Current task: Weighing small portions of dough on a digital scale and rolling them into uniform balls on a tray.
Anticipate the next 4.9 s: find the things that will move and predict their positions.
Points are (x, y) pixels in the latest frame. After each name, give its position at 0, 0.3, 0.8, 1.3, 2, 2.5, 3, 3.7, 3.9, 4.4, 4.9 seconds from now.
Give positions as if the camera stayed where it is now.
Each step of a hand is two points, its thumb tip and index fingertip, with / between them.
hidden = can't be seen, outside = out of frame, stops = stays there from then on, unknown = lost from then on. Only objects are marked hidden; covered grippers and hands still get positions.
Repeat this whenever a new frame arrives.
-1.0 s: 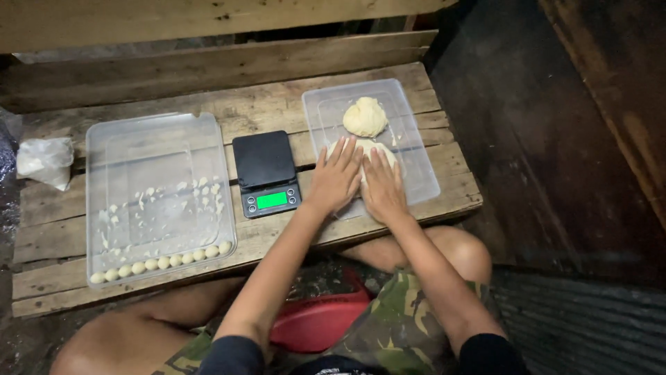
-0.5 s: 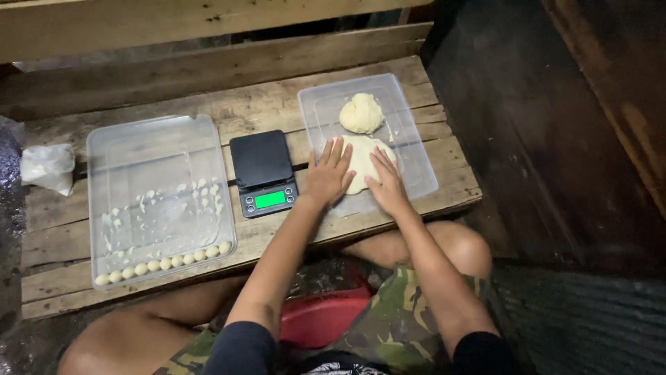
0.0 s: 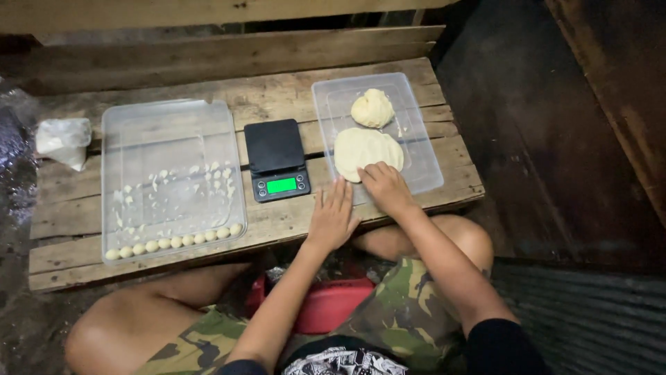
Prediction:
small piece of dough: hidden hidden hidden hidden hidden hidden hidden hidden hidden (397, 159) (328, 207)
left hand: (361, 219)/(351, 185) (356, 209)/(347, 183) (355, 206)/(345, 182) (355, 206)/(344, 176) (355, 205)/(345, 176) (356, 206)/(351, 169) (364, 185)/(371, 159) (365, 182)/(371, 161) (365, 179)/(373, 159) (363, 192)/(377, 151) (323, 204)/(324, 203)
right hand: (363, 183)/(360, 176) (363, 195)/(358, 182) (362, 196)/(353, 181) (362, 193)/(359, 181) (362, 180)/(362, 181) (359, 183)/(359, 180) (364, 178)/(366, 177) (361, 179)/(362, 170) (363, 181)/(362, 181) (399, 165)/(402, 149) (340, 221)/(349, 184)

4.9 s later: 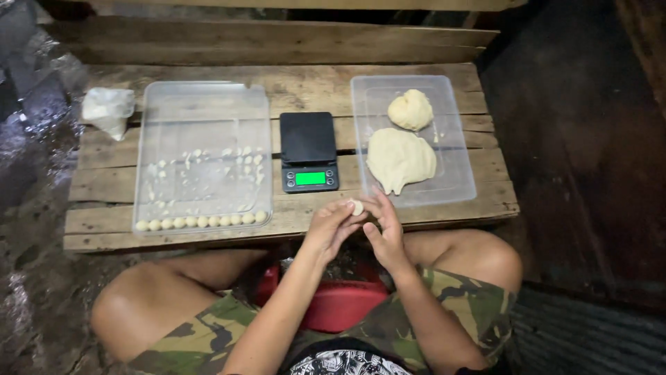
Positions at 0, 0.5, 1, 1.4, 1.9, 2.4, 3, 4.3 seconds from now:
small piece of dough: (357, 207) (306, 129) (314, 138) (314, 138) (314, 138) (314, 138) (314, 145) (325, 240)
left hand: (353, 204)/(353, 202) (306, 145)/(308, 132) (331, 237)/(333, 236) (336, 242)/(339, 238) (342, 251)/(346, 242) (307, 145)/(303, 133) (317, 144)/(315, 138) (327, 236)/(329, 226)
right hand: (370, 223)/(383, 186) (394, 197)/(404, 178) (383, 198)/(397, 197) (398, 190)/(395, 183) (399, 189)/(399, 178) (425, 174)/(442, 162) (411, 180)/(413, 170) (340, 227)/(335, 222)

